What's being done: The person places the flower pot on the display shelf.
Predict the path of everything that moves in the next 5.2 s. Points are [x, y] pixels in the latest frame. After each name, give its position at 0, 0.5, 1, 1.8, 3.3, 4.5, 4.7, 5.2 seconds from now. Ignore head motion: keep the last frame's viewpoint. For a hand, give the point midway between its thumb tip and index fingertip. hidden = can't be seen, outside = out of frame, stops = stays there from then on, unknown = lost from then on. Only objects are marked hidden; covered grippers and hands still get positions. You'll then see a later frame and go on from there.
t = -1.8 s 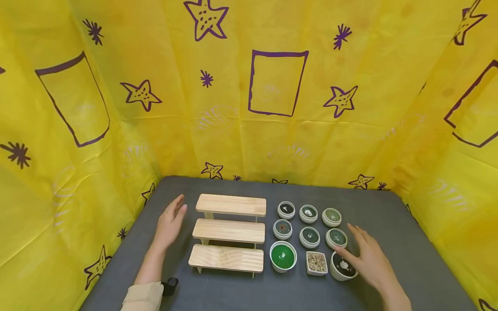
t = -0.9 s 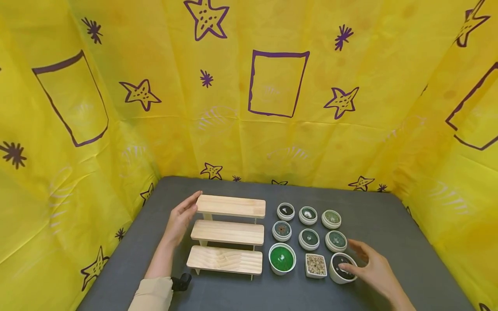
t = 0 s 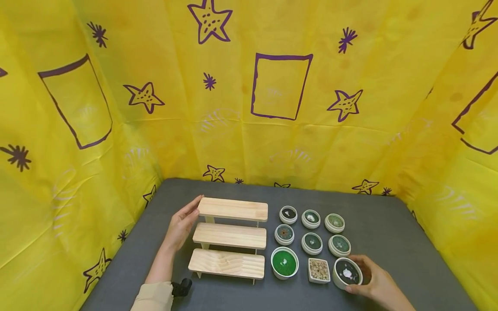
round white pot with black filling: [347, 273] [347, 273] [353, 264] [329, 234] [249, 200] [212, 194] stops
right hand: [344, 275] [345, 274] [350, 264] [328, 234] [244, 199] [207, 192] stops

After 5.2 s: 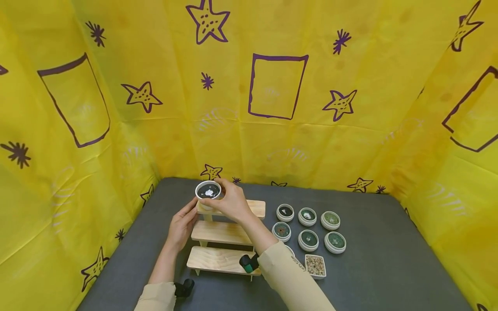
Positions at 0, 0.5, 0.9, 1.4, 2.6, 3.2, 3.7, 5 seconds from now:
right hand: [204, 191] [205, 189] [216, 187] [237, 192] [295, 230] [311, 249] [318, 259] [316, 270]

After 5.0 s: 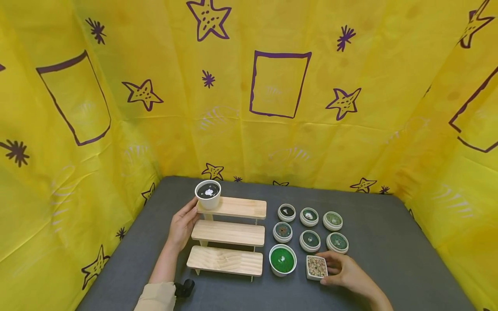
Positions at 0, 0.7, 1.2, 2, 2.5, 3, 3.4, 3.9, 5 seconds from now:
square white pot with pebbles: [316, 268] [318, 265] [316, 247] [276, 212] [251, 202] [237, 199] [231, 198] stops
right hand: [317, 272] [318, 269] [316, 251] [275, 215] [251, 203] [236, 199] [231, 198] [229, 198] [243, 193]

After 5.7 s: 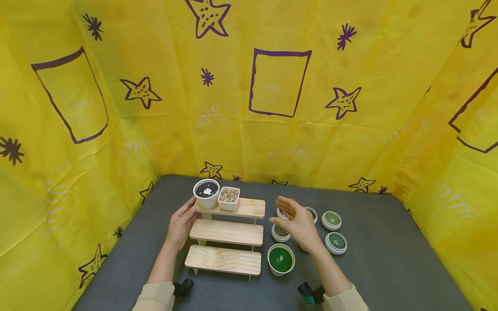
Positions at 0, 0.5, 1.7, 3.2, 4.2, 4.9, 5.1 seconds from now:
round white pot with bright green filling: [281, 259] [281, 259] [280, 259] [281, 258] [292, 231] [280, 210] [274, 207]
right hand: [271, 210] [280, 237] [278, 261] [281, 262] [293, 232] [281, 211] [275, 208]

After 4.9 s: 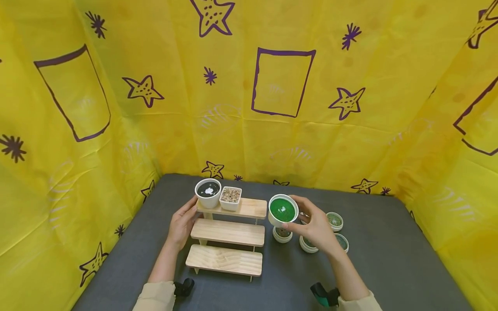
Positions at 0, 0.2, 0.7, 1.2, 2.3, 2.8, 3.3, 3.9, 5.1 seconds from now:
round white pot with bright green filling: [282, 211] [277, 207] [267, 203] [259, 200] hidden [255, 198] stops
right hand: [283, 212] [277, 209] [267, 203] [260, 199] unknown

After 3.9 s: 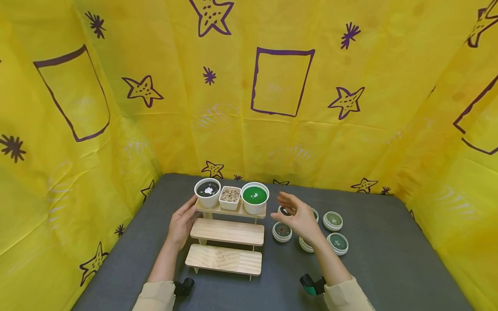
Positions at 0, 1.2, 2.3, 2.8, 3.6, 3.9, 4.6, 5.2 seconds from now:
small ribbed pot with gray-green filling: [338, 244] [338, 244] [336, 243] [336, 243] [337, 243] [337, 240] [324, 230] [304, 227]
right hand: [273, 205] [331, 226] [338, 243] [336, 244] [336, 244] [337, 240] [324, 229] [304, 228]

